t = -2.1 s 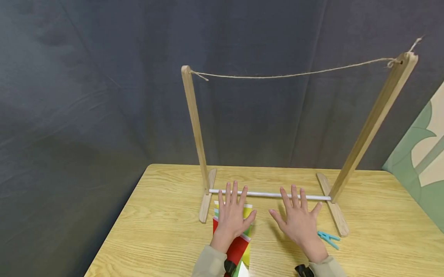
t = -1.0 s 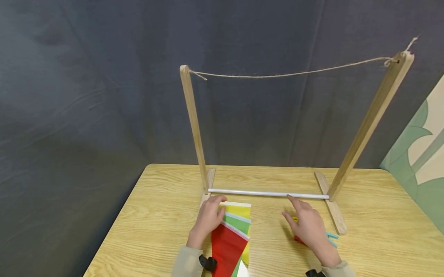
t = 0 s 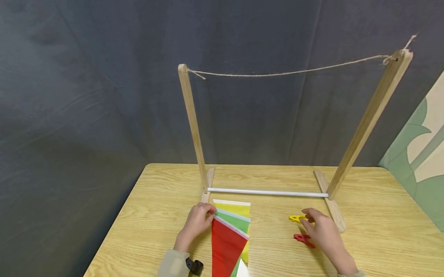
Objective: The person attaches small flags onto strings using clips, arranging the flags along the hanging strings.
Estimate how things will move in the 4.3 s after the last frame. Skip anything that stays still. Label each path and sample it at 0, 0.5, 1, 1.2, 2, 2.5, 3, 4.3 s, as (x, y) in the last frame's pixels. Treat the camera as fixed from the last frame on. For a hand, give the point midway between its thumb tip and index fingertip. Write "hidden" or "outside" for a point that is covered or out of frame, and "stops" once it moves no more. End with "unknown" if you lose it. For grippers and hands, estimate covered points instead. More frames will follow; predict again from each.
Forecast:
red triangular flag: (227, 245) (227, 245) (226, 245) (226, 245) (227, 248) (226, 247) (227, 246) (242, 227)
red clothespin: (303, 239) (303, 239) (302, 238) (303, 238) (303, 239) (303, 239) (303, 236) (311, 211)
left hand: (219, 214) (221, 217) (221, 219) (222, 218) (220, 221) (217, 220) (222, 221) (229, 198)
right hand: (307, 217) (308, 231) (309, 243) (312, 244) (312, 244) (312, 243) (312, 240) (320, 214)

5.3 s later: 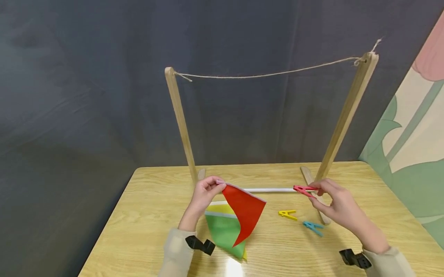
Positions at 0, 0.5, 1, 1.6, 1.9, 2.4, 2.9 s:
red triangular flag: (246, 209) (251, 204) (258, 197) (269, 187) (271, 184) (280, 176) (286, 169)
red clothespin: (304, 190) (305, 186) (310, 181) (318, 168) (321, 163) (329, 154) (335, 146)
left hand: (230, 185) (234, 180) (239, 176) (248, 166) (250, 162) (259, 154) (264, 147)
right hand: (315, 194) (316, 189) (321, 185) (332, 173) (335, 169) (344, 159) (350, 152)

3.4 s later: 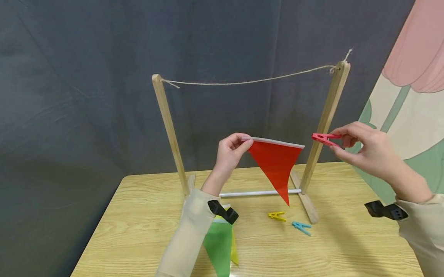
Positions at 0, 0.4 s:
red triangular flag: (278, 163) (282, 154)
red clothespin: (324, 138) (330, 131)
left hand: (257, 141) (260, 132)
right hand: (338, 144) (344, 136)

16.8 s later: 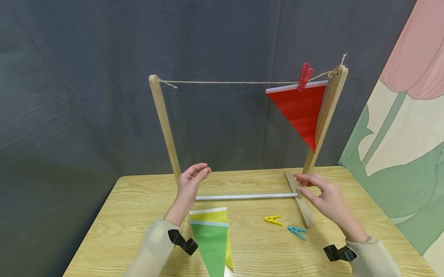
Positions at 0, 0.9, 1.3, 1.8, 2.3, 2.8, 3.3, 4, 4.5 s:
left hand: (212, 167) (201, 191) (199, 199) (200, 208) (202, 216) (203, 219) stops
right hand: (301, 184) (299, 206) (298, 215) (300, 224) (302, 228) (302, 229) (304, 233) stops

